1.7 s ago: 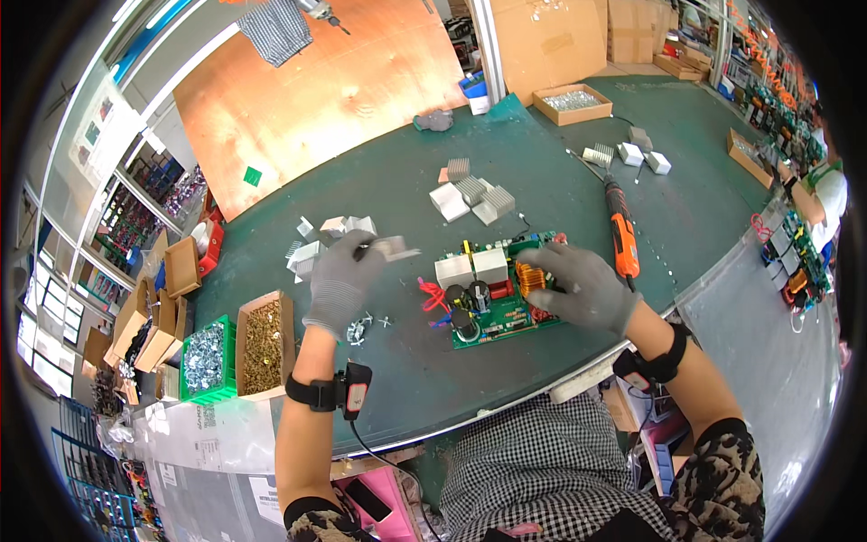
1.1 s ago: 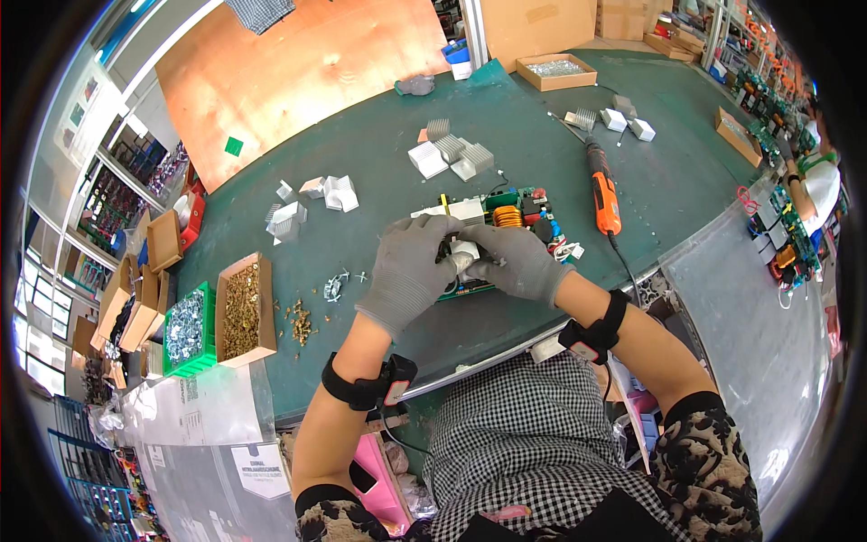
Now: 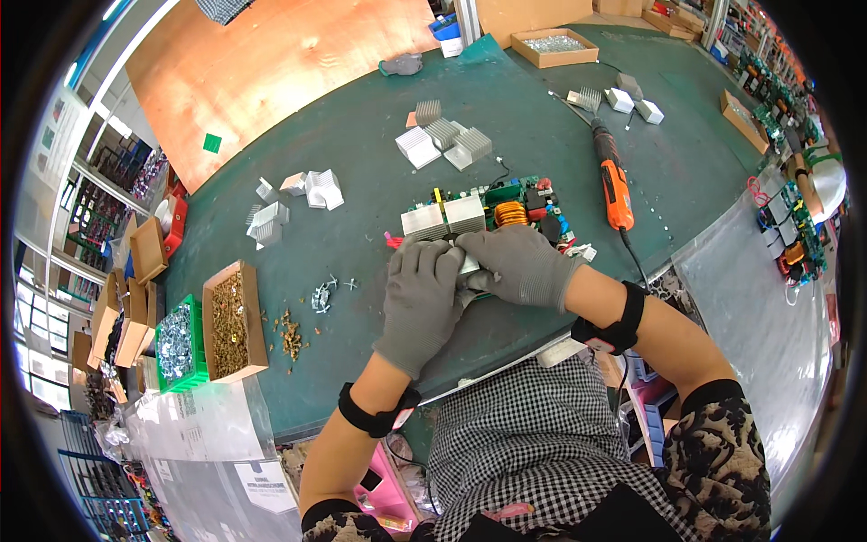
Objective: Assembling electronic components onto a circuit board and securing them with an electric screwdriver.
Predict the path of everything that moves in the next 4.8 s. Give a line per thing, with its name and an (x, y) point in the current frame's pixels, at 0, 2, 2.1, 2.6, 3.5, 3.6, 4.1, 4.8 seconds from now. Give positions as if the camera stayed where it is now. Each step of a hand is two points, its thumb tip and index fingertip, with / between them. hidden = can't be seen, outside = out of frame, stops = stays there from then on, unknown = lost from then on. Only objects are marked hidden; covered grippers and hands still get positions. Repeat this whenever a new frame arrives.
small finned aluminum heat sink: (467, 263) (504, 254) stops
small finned aluminum heat sink: (325, 190) (389, 203) (469, 232) (473, 276) (473, 259) stops
green circuit board with coils and heat sinks: (496, 233) (496, 233) (496, 233) (496, 233) (489, 240) (487, 239) (484, 221) (485, 216)
orange and black electric screwdriver: (614, 180) (614, 180) (614, 180) (614, 180) (614, 180) (614, 180) (614, 180) (624, 300)
left hand: (464, 288)/(459, 252) (368, 208)/(379, 197) (437, 243)/(451, 213) (465, 225)/(464, 202) (471, 295)/(445, 246) (453, 305)/(420, 257) (450, 280)/(429, 236) (380, 261)/(349, 243)
right hand: (467, 280)/(469, 250) (519, 289)/(510, 226) (497, 251)/(487, 188) (503, 264)/(487, 230) (532, 274)/(522, 230) (538, 274)/(528, 234) (549, 218)/(536, 181) (652, 343)/(643, 296)

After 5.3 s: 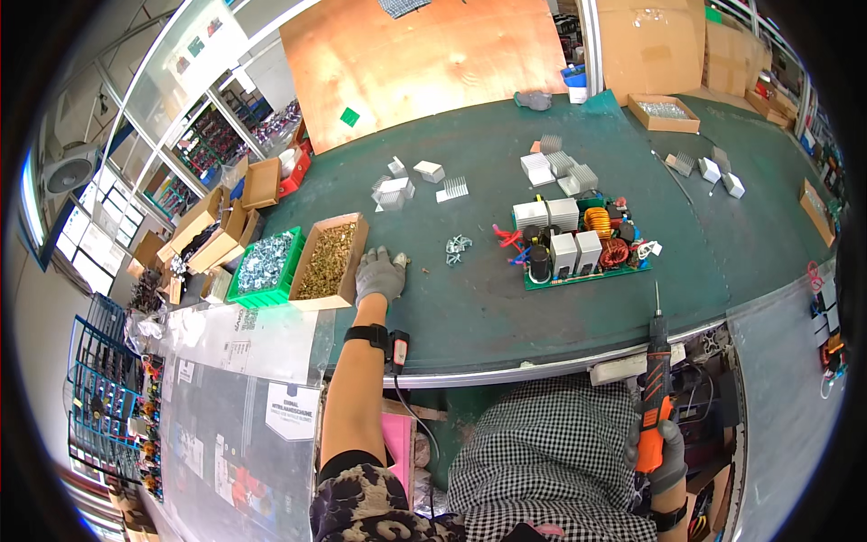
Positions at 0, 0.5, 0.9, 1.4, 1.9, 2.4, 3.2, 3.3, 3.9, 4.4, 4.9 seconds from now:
orange and black electric screwdriver: (656, 396) (612, 420) (592, 422) (598, 422) (600, 406) (603, 386) (595, 382) stops
small brass screw: hidden hidden hidden (550, 311) (544, 311) (569, 274) stops
left hand: (400, 257)/(381, 248) (425, 270)/(418, 258) (457, 275)/(460, 266) (548, 300)/(552, 313) (544, 298)/(546, 310) (559, 241)/(552, 222) (550, 256)/(552, 226) (550, 256)/(553, 227) (551, 252)/(557, 229) stops
right hand: (667, 424)/(640, 405) (611, 463)/(607, 448) (589, 478)/(595, 459) (590, 487)/(599, 461) (588, 469)/(615, 427) (589, 431)/(585, 429) (591, 426)/(576, 433) (593, 426)/(577, 433) (618, 403)/(576, 438) (619, 402)/(580, 433) (598, 406)/(574, 424)

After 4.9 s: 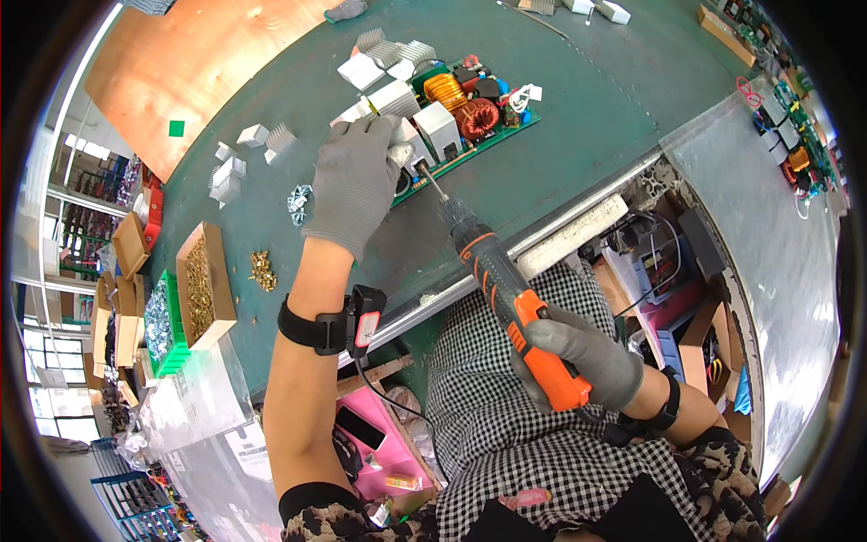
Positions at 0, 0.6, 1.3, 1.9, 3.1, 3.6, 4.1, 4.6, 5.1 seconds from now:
orange and black electric screwdriver: (509, 297) (521, 300) (578, 81) (574, 77) (574, 77) (568, 71) (619, 130) (617, 194) (603, 283)
left hand: (397, 146)/(390, 123) (394, 158)/(390, 127) (419, 226)/(371, 199) (423, 226)/(386, 203) (410, 228)/(379, 206) (417, 222)/(392, 200) (372, 269)/(357, 241) (307, 221)/(301, 211) (300, 211)/(295, 202)
right hand: (535, 327)/(519, 349) (549, 335)/(526, 347) (589, 110)/(588, 105) (585, 122)/(584, 112) (580, 122)/(580, 114) (548, 106)/(575, 83) (644, 168)/(624, 182) (649, 206)/(599, 206) (631, 339)/(604, 316)

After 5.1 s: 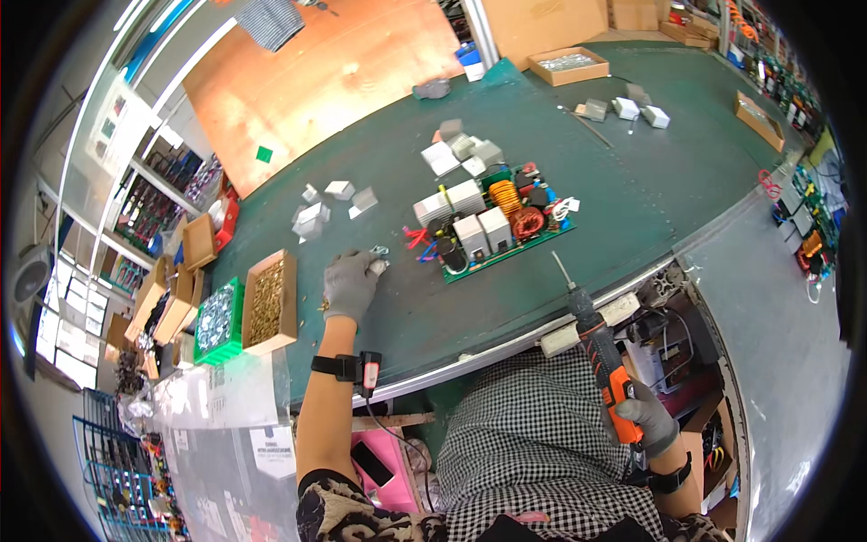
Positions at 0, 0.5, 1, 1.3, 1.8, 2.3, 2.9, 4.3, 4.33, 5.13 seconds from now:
orange and black electric screwdriver: (606, 363) (550, 393) (533, 402) (530, 406) (527, 410) (534, 409) (545, 392) (558, 351) (558, 351) (558, 358)
small brass screw: hidden hidden hidden (333, 330) (373, 328) (436, 323) (450, 305) (506, 244) (506, 244) hidden
left hand: (373, 265)/(370, 256) (344, 311)/(340, 304) (346, 308)/(346, 296) (344, 329)/(339, 316) (383, 304)/(389, 300) (424, 316)/(438, 316) (448, 296)/(455, 301) (484, 232)/(489, 204) (484, 231)/(489, 204) (489, 225)/(486, 206)
right hand: (622, 410)/(606, 393) (575, 449)/(575, 425) (564, 460)/(563, 429) (562, 465)/(561, 433) (562, 478)/(557, 433) (563, 477)/(560, 431) (567, 455)/(578, 410) (586, 373)/(554, 407) (586, 374)/(555, 405) (578, 389)/(561, 406)

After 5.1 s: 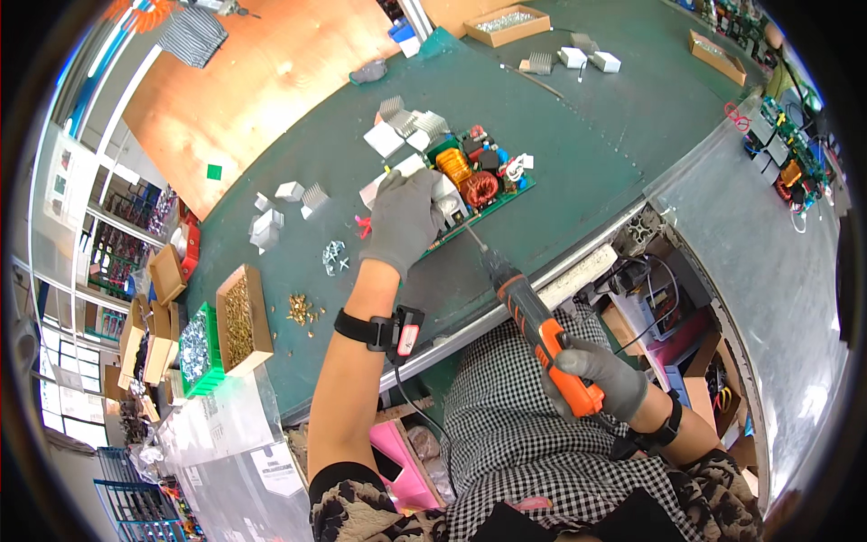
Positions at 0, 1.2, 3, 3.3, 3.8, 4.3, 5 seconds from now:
orange and black electric screwdriver: (536, 328) (586, 135) stops
left hand: (442, 199)/(436, 179) (380, 327)/(359, 312) (325, 461)/(294, 457) (341, 501)/(300, 503) (349, 506)/(306, 505) (353, 500)/(309, 500) (353, 499)/(327, 490)
right hand: (563, 358)/(550, 376) (449, 175)/(451, 160) (669, 131)/(660, 100) (578, 233)/(547, 204) (535, 294)/(521, 261) (537, 289)/(514, 258) (509, 317)/(478, 292)

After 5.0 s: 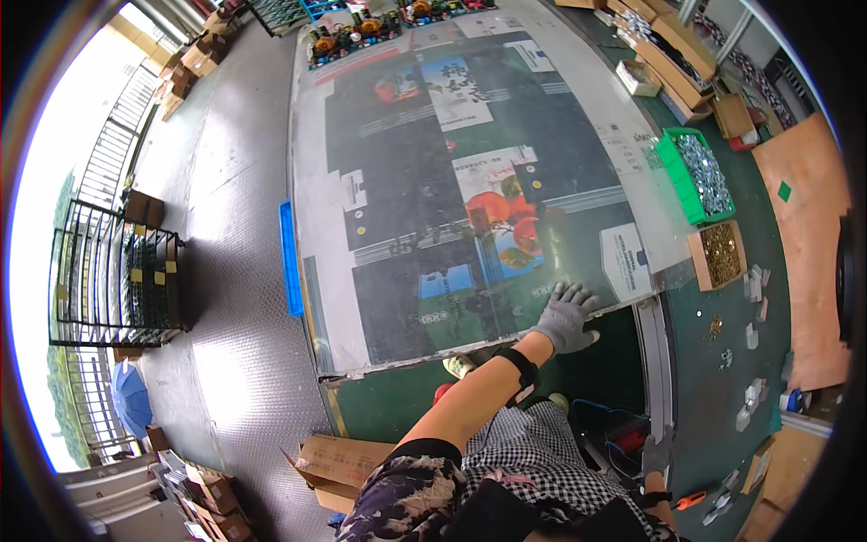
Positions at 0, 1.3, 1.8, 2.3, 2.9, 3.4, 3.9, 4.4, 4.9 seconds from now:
green circuit board with coils and red wires: (333, 45) (333, 45) (333, 45) (333, 45) (333, 45) (339, 55) (342, 93) (450, 211) (513, 230)
green circuit board with coils and red wires: (374, 28) (374, 28) (374, 28) (374, 28) (374, 28) (377, 39) (399, 81) (545, 208) (590, 212)
left hand: (593, 335)/(592, 296) (259, 421)/(264, 417) (267, 287)/(275, 283) (271, 178)/(282, 176) (328, 63)/(330, 51) (332, 64)/(338, 50) (331, 109)/(341, 92) (436, 230)/(460, 220) (386, 165)/(398, 166)
right hand: (651, 441)/(669, 426) (422, 327)/(438, 320) (418, 341)/(434, 335) (417, 333)/(435, 336) (400, 44)/(408, 36) (383, 41)/(384, 35) (398, 100)/(399, 89) (546, 232)/(549, 211) (459, 236)/(463, 220)

